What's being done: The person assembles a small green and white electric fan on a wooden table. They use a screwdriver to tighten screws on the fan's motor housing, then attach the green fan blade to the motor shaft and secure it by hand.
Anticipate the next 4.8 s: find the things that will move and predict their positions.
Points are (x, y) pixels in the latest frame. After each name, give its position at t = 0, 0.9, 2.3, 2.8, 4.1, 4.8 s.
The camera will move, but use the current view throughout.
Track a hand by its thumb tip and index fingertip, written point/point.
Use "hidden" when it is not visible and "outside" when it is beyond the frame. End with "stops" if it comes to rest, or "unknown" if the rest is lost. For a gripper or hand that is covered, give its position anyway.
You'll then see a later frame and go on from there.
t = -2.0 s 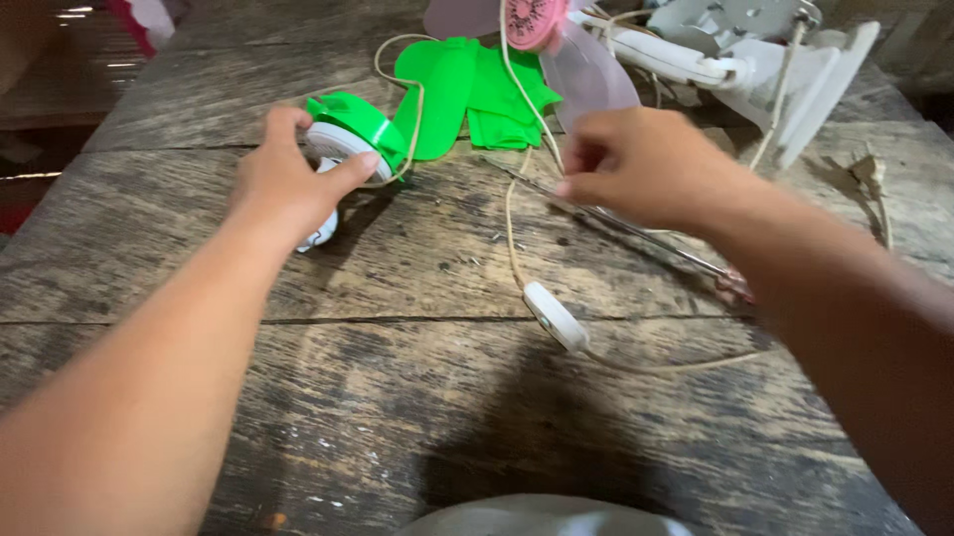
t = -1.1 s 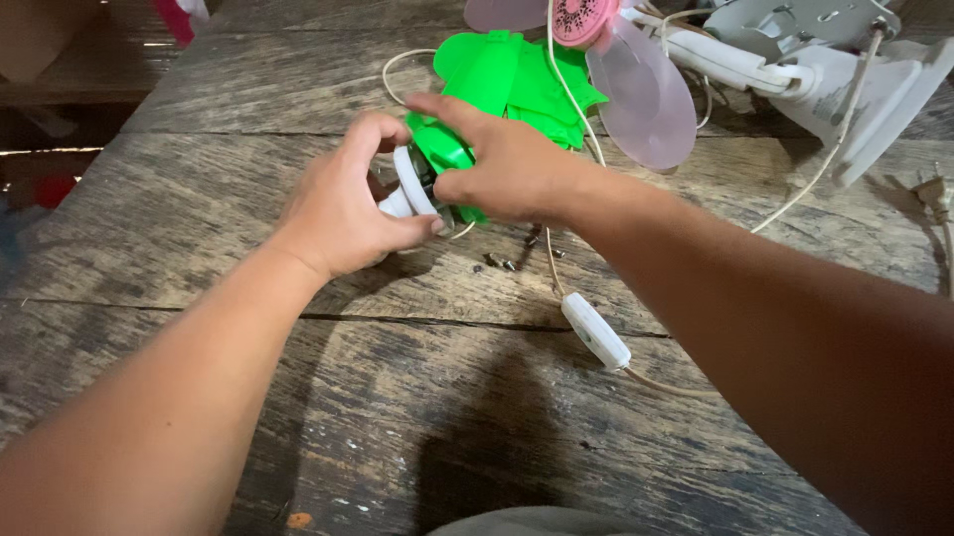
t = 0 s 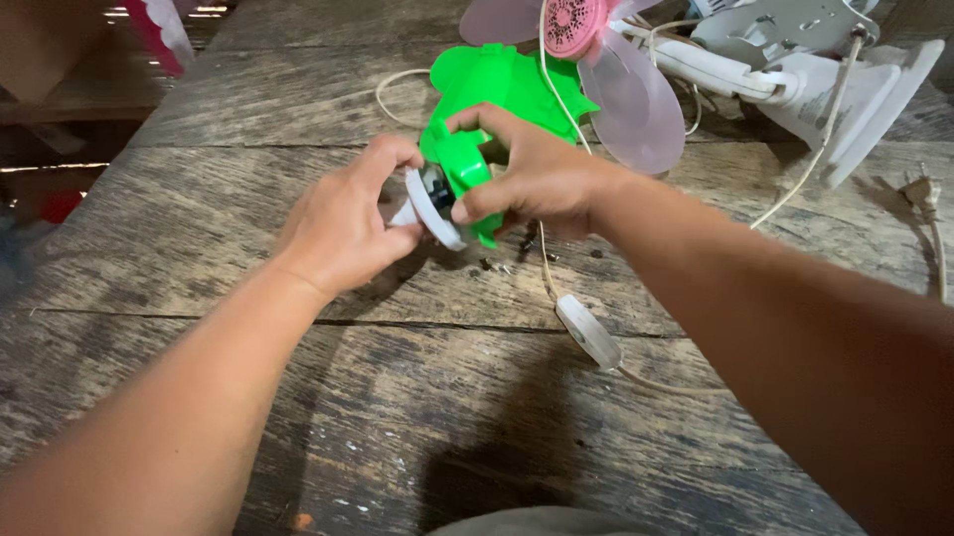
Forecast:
green and white fan motor housing: (444, 197) (515, 191) (547, 193) (554, 199) (564, 186) (537, 175)
left hand: (416, 233)/(408, 165) (472, 219)/(475, 145) (505, 213)/(510, 174) (523, 273)/(532, 121) (545, 246)/(552, 127) (520, 245)/(498, 86)
right hand: (462, 215)/(445, 132) (541, 187)/(523, 129) (585, 106)/(535, 169) (596, 225)/(565, 124) (608, 153)/(559, 137) (568, 108)/(547, 112)

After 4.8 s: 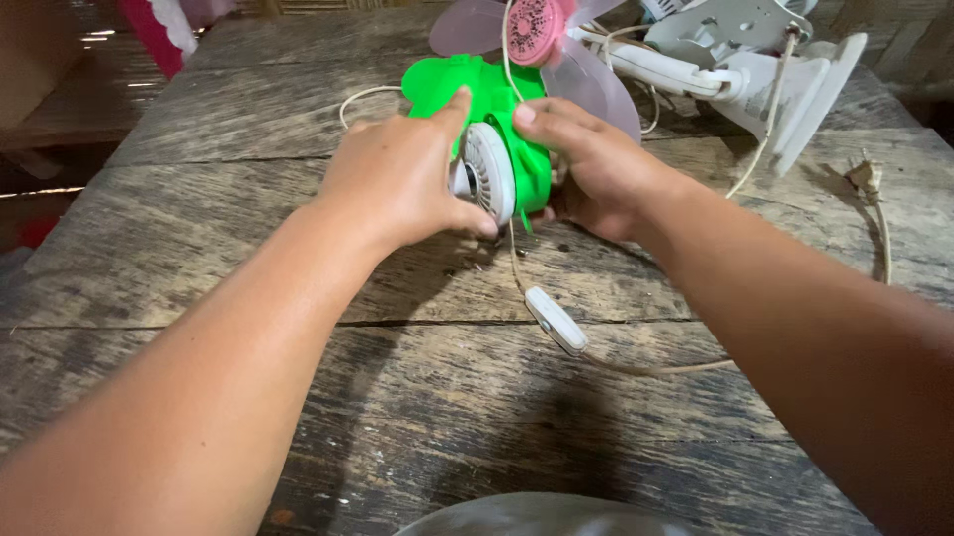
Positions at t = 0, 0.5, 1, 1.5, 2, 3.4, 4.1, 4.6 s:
green and white fan motor housing: (495, 171) (358, 137) (277, 163) (303, 170) (313, 143) (279, 140) stops
bunch of small metal screws: hidden (484, 253) (484, 253) (484, 253) (484, 253) (484, 253) (507, 230) (508, 224)
left hand: (485, 240)/(456, 90) (357, 182)/(303, 99) (287, 179)/(250, 162) (296, 175)/(273, 184) (317, 154)/(285, 136) (437, 199)/(438, 183) (475, 238)/(477, 241) (490, 226)/(494, 232)
right hand: (521, 108)/(505, 113) (472, 139)/(461, 139) (457, 215)/(449, 199) (433, 209)/(426, 198) (412, 183)/(413, 176) (522, 224)/(525, 213) (536, 243)/(541, 237) (517, 233)/(531, 227)

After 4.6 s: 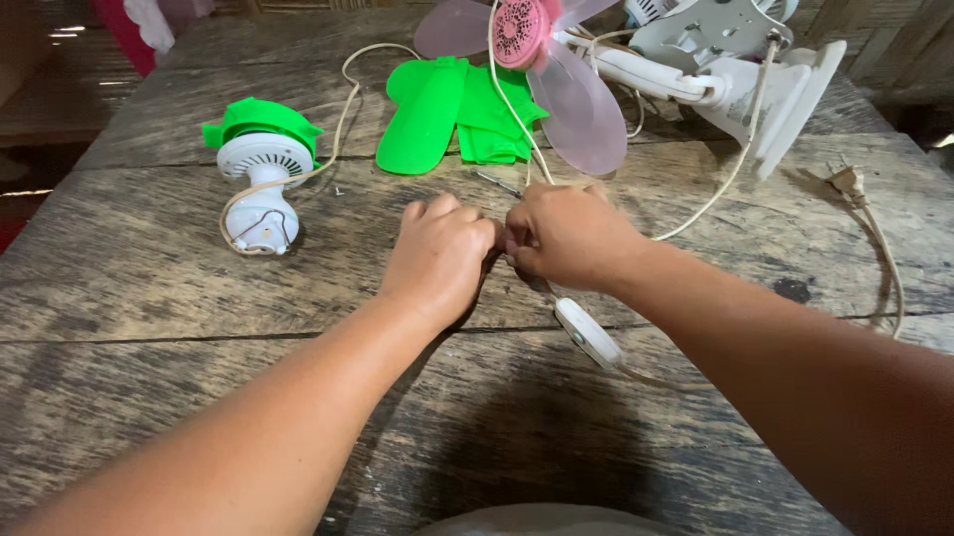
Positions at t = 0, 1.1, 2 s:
left hand: (484, 247)/(488, 253) (339, 184)/(345, 183) (328, 174)/(339, 167)
right hand: (512, 254)/(526, 247) (384, 189)/(391, 179) (385, 169)/(376, 154)

